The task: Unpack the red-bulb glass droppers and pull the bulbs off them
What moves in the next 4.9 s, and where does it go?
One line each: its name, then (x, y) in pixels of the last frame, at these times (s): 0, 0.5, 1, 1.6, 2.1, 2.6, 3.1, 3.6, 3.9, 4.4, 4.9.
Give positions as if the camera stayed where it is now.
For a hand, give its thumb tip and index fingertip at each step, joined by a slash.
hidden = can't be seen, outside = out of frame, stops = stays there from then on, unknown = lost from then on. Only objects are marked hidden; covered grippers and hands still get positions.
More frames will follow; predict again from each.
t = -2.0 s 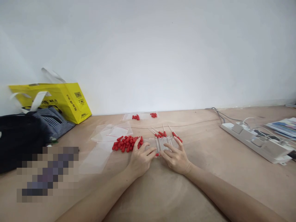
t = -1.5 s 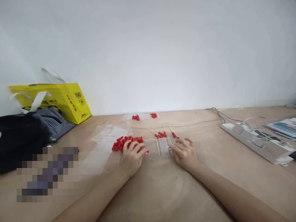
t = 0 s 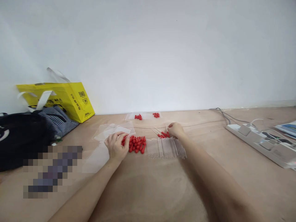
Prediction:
red rubber bulb: (168, 134) (164, 139) (158, 148) (158, 151) (159, 156) (155, 154) (152, 146) (146, 140) (131, 133) (131, 130) hidden
clear glass dropper tube: (167, 128) (166, 134) (165, 143) (163, 150) (164, 155) (171, 150) (162, 133) hidden hidden hidden hidden
clear glass dropper tube: (159, 130) (159, 130) (159, 130) (159, 130) (159, 130) (159, 130) (159, 130) (159, 130) (159, 130) (164, 128) (170, 126)
left hand: (128, 136)/(128, 136) (141, 144)/(142, 145) (158, 152)/(160, 146) (158, 152)/(160, 149) (159, 154)/(159, 156) (154, 153)/(156, 154) (150, 149)/(155, 143) (145, 144)/(148, 138) (131, 136)/(131, 133) (130, 131)/(131, 131) (140, 131)/(141, 133)
right hand: (169, 131)/(168, 130) (166, 127)/(165, 126) (165, 144)/(166, 143) (166, 151)/(161, 150) (169, 154)/(164, 154) (174, 150)/(172, 150) (165, 135)/(163, 129) (161, 137)/(160, 136) (168, 130)/(167, 129) (161, 133)/(161, 130) (168, 127)/(167, 128)

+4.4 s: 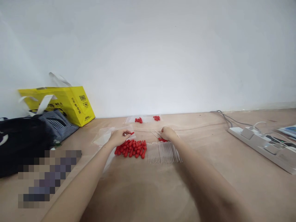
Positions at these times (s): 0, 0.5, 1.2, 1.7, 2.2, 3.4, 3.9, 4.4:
red rubber bulb: (167, 137) (169, 136) (156, 157) (158, 160) (158, 162) hidden (140, 135) hidden
clear glass dropper tube: (165, 132) (171, 130) (163, 155) (163, 160) (163, 161) hidden hidden hidden
left hand: (131, 135)/(132, 134) (141, 134)/(141, 136) (155, 156)/(157, 155) (155, 159)/(158, 160) (151, 160)/(158, 163) (135, 148)/(139, 141) (138, 136)/(139, 136) (139, 137)/(140, 137)
right hand: (162, 136)/(162, 133) (169, 131)/(168, 131) (168, 154)/(166, 151) (167, 159)/(163, 159) (168, 160)/(163, 161) (155, 144)/(152, 142) (163, 137)/(163, 136) unknown

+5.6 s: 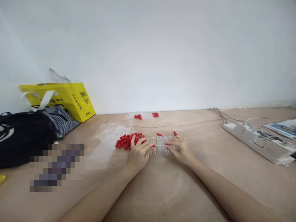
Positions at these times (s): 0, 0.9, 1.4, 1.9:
red rubber bulb: (154, 146) (156, 153) (148, 146) (138, 136)
clear glass dropper tube: (160, 146) (160, 153) (170, 141) (156, 133)
left hand: (153, 146)/(155, 145) (157, 153)/(157, 155) (148, 146)/(151, 144) (137, 137)/(139, 133)
right hand: (165, 146)/(164, 145) (165, 152)/(160, 154) (173, 142)/(170, 143) (157, 134)/(155, 132)

